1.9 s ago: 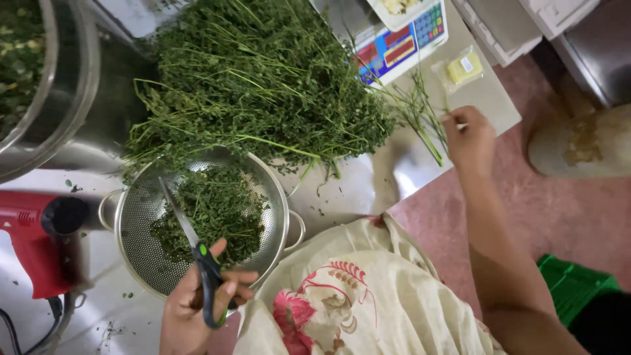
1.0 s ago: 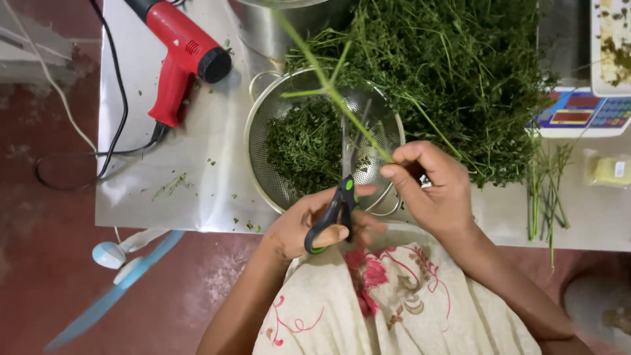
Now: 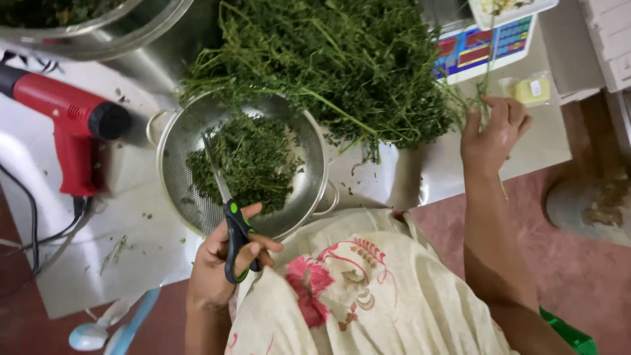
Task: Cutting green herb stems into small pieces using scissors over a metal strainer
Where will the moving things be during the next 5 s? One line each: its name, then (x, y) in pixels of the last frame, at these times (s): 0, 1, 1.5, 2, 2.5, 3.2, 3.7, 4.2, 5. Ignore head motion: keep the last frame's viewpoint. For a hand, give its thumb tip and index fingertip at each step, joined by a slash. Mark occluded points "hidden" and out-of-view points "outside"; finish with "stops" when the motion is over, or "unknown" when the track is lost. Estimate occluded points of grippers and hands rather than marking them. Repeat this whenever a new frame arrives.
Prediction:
black and green scissors: (232, 209) (241, 217) (237, 225) (249, 221) (257, 242) (253, 218) (246, 227) (244, 211) (222, 221)
leafy green herb stem: (335, 108) (298, 90) (282, 91) (265, 93) (246, 95) (209, 138) (215, 123) (214, 148) (212, 159)
left hand: (258, 243)/(258, 207) (266, 256)/(264, 214) (259, 261)/(260, 221) (270, 261)/(272, 219) (267, 293)/(270, 231) (262, 259)/(270, 216) (257, 265)/(268, 228) (258, 252)/(267, 221) (234, 262)/(251, 218)
right hand: (476, 107)/(484, 103) (329, 106)/(330, 95) unknown

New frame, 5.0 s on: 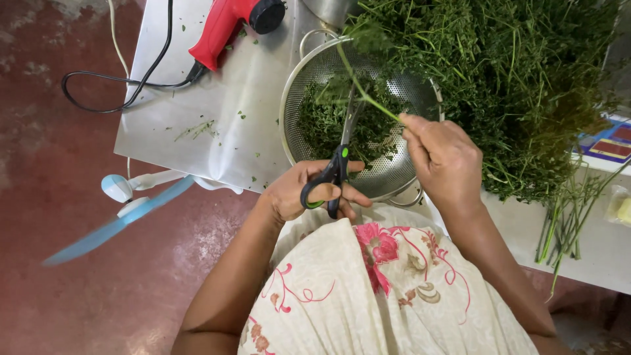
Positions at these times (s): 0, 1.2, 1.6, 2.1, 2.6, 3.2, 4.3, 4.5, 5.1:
black and green scissors: (343, 154) (353, 145) (367, 148) (353, 152) (359, 147) (347, 154) (340, 156) stops
leafy green herb stem: (365, 96) (413, 134) (424, 148) (627, 172) (621, 184) hidden hidden hidden hidden
branched green herb stem: hidden hidden hidden hidden hidden hidden (522, 31) (503, 55) hidden
left hand: (338, 194)/(363, 167) (345, 189)/(378, 157) (361, 189)/(383, 159) (352, 191)/(364, 167) (363, 187)/(371, 160) (355, 193)/(362, 163) (350, 198)/(355, 165) (351, 202)/(356, 168) (345, 206)/(355, 167)
right hand: (405, 128)/(399, 117) (472, 155)/(459, 153) (478, 165)/(463, 167) (623, 186)/(612, 184) (615, 188)/outside (496, 79)/(489, 70) (562, 67)/(569, 62) (548, 102)/(545, 104) unknown

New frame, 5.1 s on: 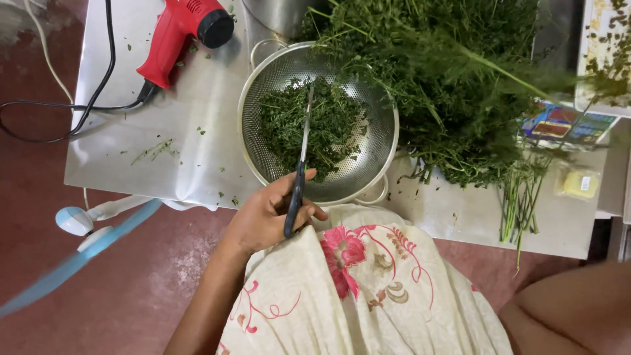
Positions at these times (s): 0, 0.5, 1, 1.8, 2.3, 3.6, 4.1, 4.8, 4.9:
black and green scissors: (301, 169) (303, 167) (304, 198) (311, 178) (305, 183) (299, 171) (294, 175) (290, 176) (290, 180)
branched green herb stem: hidden hidden (416, 55) (361, 83) (341, 69) (306, 110) (327, 100) (346, 117) (347, 116)
left hand: (311, 212)/(316, 172) (312, 211)/(318, 170) (298, 248)/(311, 183) (307, 217)/(323, 182) (297, 222)/(314, 197) (296, 211)/(311, 194) (289, 212)/(311, 185) (285, 211)/(302, 191) (286, 220)/(302, 195)

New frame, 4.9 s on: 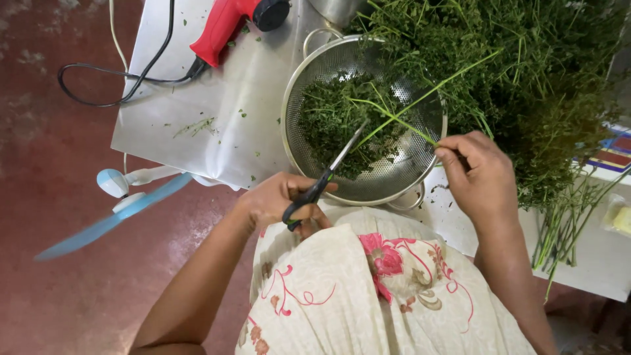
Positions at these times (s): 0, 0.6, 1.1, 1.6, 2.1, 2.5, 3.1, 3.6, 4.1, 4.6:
black and green scissors: (326, 176) (329, 173) (332, 162) (323, 163) (327, 172) (351, 167) (362, 140) (347, 143) (348, 142) (326, 139)
branched green herb stem: (394, 117) (394, 122) (382, 138) (414, 115) (418, 118) (421, 102) (425, 119) (541, 110) (586, 205) hidden
left hand: (317, 215)/(335, 193) (321, 210)/(339, 183) (317, 201)/(338, 177) (316, 209)/(337, 179) (326, 208)/(344, 189) (344, 209)/(381, 185) (371, 183)/(389, 150) (360, 181)/(370, 160) (361, 179)/(365, 158) (345, 179)/(347, 149)
right hand: (436, 147)/(438, 145) (436, 153)/(436, 145) (424, 161)/(424, 153) (459, 163)/(448, 162) (471, 151)/(468, 136) (475, 137)/(475, 127) (476, 159)/(476, 148) (576, 179)/(577, 172) (624, 198)/outside (413, 122)/(409, 108)

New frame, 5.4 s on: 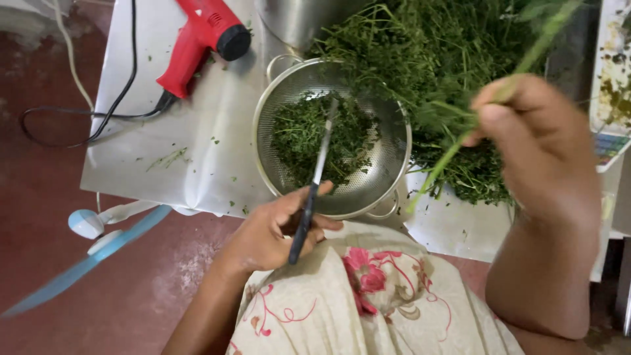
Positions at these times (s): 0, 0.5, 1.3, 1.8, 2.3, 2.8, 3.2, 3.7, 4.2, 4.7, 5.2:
black and green scissors: (314, 189) (304, 217) (267, 207) (300, 203) (304, 193) (300, 199) (305, 189) (315, 175) (318, 188) (334, 189) (329, 182)
long green herb stem: (493, 104) (373, 98) (389, 91) (368, 105) (363, 115) (374, 116) (366, 114) (359, 113) (365, 151) (362, 137) (367, 135)
left hand: (318, 240)/(331, 213) (296, 256)/(310, 210) (271, 255)/(270, 197) (298, 244)/(302, 200) (297, 230)/(307, 196) (294, 241)/(309, 199) (293, 227)/(309, 198) (306, 218)/(334, 187) (312, 230)/(334, 205) (327, 228)/(350, 202) (324, 222)/(348, 199)
right hand: (490, 110)/(477, 117) (367, 132)/(368, 135) (373, 126)/(375, 127) (342, 145)/(343, 149) (339, 147)/(339, 153) (355, 143)/(352, 149) (347, 150)/(353, 156) (362, 156)/(366, 160) (380, 173)/(388, 179) (362, 148)/(365, 148) (366, 143)/(367, 147)

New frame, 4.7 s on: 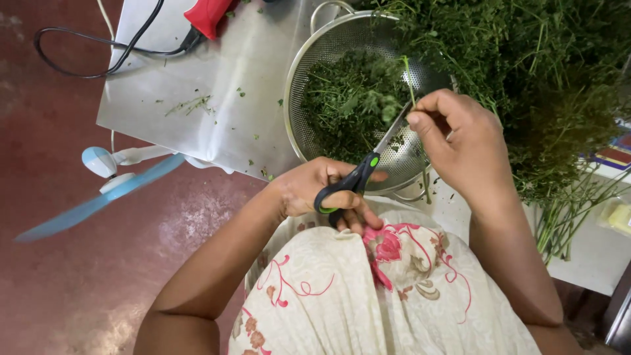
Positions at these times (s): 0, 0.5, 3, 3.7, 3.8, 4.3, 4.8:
black and green scissors: (372, 161) (367, 153) (338, 131) (326, 133) (326, 130) (318, 133) (333, 133)
bushy green herb sprig: hidden hidden hidden (491, 72) (505, 74) (505, 66) (504, 56)
left hand: (359, 201)/(384, 178) (357, 194)/(383, 174) (345, 173)/(349, 137) (336, 174)/(338, 138) (337, 171)/(340, 134) (329, 174)/(331, 134) (342, 184)/(344, 134)

